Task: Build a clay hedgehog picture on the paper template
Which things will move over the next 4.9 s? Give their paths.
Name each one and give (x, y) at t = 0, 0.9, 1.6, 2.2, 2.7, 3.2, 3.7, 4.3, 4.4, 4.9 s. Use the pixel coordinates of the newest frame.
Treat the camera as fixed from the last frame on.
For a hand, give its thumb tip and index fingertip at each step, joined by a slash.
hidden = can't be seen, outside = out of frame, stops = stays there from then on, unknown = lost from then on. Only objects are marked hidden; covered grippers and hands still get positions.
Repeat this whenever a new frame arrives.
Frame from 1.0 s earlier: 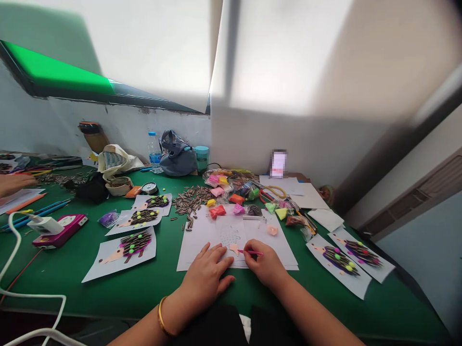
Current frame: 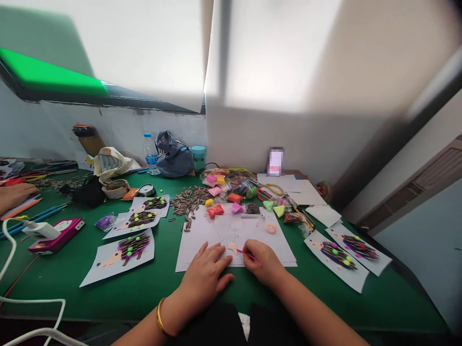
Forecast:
pink clay sculpting tool: (249, 256) (249, 257) (249, 260) (248, 256) (253, 250) (259, 242) hidden hidden hidden hidden
bag of red clay: (215, 211) (215, 211) (215, 211) (215, 211) (215, 211) (215, 211) (215, 211) (227, 202) (240, 211) (239, 232)
hedgehog outline paper template: (232, 238) (232, 238) (232, 238) (232, 238) (232, 238) (232, 238) (230, 245) (230, 248) (230, 249) (227, 254)
left hand: (230, 276)/(233, 259) (229, 274)/(233, 259) (229, 274)/(233, 259) (229, 274)/(233, 259) (227, 273)/(232, 260) (225, 273)/(228, 262) (221, 267)/(226, 254) (207, 244)/(221, 233) (204, 243)/(218, 231) (222, 229)/(227, 225)
right hand: (248, 255)/(247, 258) (249, 257)/(247, 260) (247, 259)/(246, 262) (247, 256)/(247, 260) (249, 248)/(248, 251) (261, 241)/(251, 237) (252, 226)/(242, 220) (228, 209)/(227, 201) (238, 217)/(238, 207) (237, 237)/(235, 224)

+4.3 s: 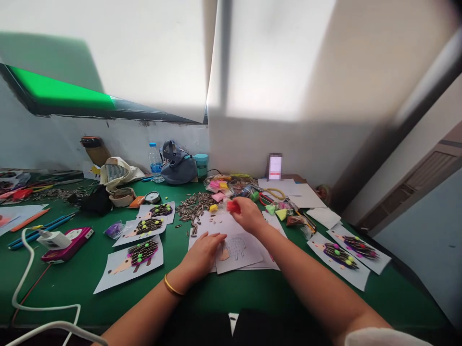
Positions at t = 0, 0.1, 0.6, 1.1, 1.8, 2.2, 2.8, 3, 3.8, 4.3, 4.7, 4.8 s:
bag of red clay: (232, 207) (245, 215) (245, 235) (245, 239) (245, 240) (244, 240) (242, 241) (242, 241) (241, 248) (243, 246) (245, 243) (245, 243)
left hand: (215, 248)/(227, 237) (212, 248)/(224, 235) (229, 233)/(234, 229) (234, 239)/(235, 234) (237, 241)/(239, 240) (234, 241)/(236, 241) (238, 243)/(237, 243) (235, 239)/(235, 242) (236, 241)/(236, 245) (235, 242)/(236, 244) (229, 235)/(230, 237) (230, 235)/(230, 236)
right hand: (233, 214)/(232, 206) (243, 221)/(242, 211) (243, 240)/(241, 228) (238, 247)/(239, 234) (240, 246)/(240, 234) (240, 246)/(239, 233) (237, 250)/(237, 234) (236, 248)/(237, 235) (236, 253)/(235, 236) (237, 252)/(236, 236) (240, 247)/(240, 230) (240, 247)/(240, 229)

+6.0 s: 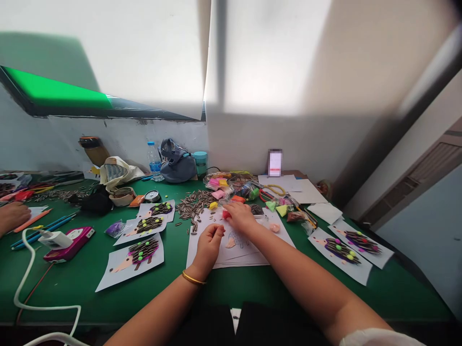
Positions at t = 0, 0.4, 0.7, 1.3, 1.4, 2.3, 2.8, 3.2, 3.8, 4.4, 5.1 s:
small piece of red clay: (222, 229) (226, 230) (228, 230) (225, 231) (225, 231) (233, 235) (236, 241) (237, 241) (237, 241) (238, 242) (233, 235)
left hand: (224, 226)/(224, 233) (227, 229)/(227, 235) (230, 231)/(230, 235) (227, 230)/(228, 235) (228, 230)/(228, 234) (234, 235)/(232, 241) (239, 241)/(238, 249) (238, 240)/(237, 248) (238, 240)/(236, 247) (238, 240)/(238, 248) (230, 235)/(232, 238)
right hand: (228, 216)/(224, 207) (241, 229)/(233, 223) (231, 227)/(227, 216) (226, 211)/(225, 213) (225, 211)/(224, 213) (240, 241)/(232, 235) (237, 244)/(236, 243) (239, 243)/(238, 245) (238, 247)/(237, 243) (239, 244)/(238, 245) (246, 240)/(239, 237)

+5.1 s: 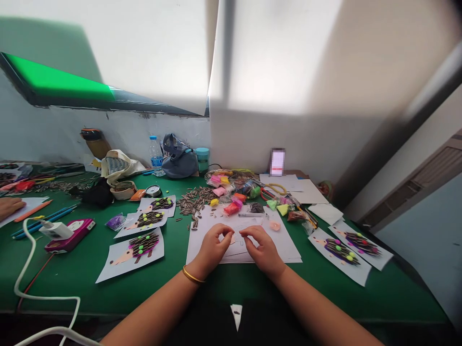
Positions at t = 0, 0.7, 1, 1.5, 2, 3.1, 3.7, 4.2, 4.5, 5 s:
left hand: (231, 232)/(233, 234) (237, 251)/(237, 250) (235, 260)/(235, 250) (233, 271)/(236, 250) (228, 263)/(229, 264) (227, 259)/(226, 264) (227, 258)/(226, 264) (228, 257)/(226, 262) (231, 255)/(229, 260) (228, 254)/(227, 258)
right hand: (247, 237)/(240, 234) (263, 243)/(254, 240) (255, 251)/(243, 246) (248, 260)/(236, 254) (243, 261)/(231, 252) (245, 258)/(235, 253) (250, 256)/(237, 246) (246, 258)/(235, 251) (245, 256)/(235, 246) (244, 258)/(235, 252)

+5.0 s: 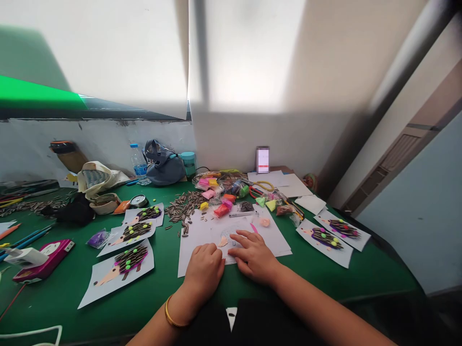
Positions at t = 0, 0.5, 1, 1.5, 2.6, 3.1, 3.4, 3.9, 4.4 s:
pink clay sculpting tool: (255, 230) (255, 230) (257, 234) (267, 231) (236, 254) (237, 255) (236, 256) (270, 234) (271, 237)
left hand: (220, 258)/(220, 262) (220, 258)/(222, 255) (220, 258)/(224, 255) (223, 256)/(223, 262) (223, 259)/(224, 262) (225, 260)/(223, 262) (223, 255)/(223, 260) (206, 246)/(207, 250) (207, 245)/(208, 249)
right hand: (237, 260)/(227, 254) (238, 259)/(228, 249) (252, 240)/(251, 232) (274, 235)/(271, 235) (242, 255)/(241, 258) (243, 257)/(238, 257) (244, 256)/(237, 256) (274, 237)/(265, 228) (240, 258)/(228, 253)

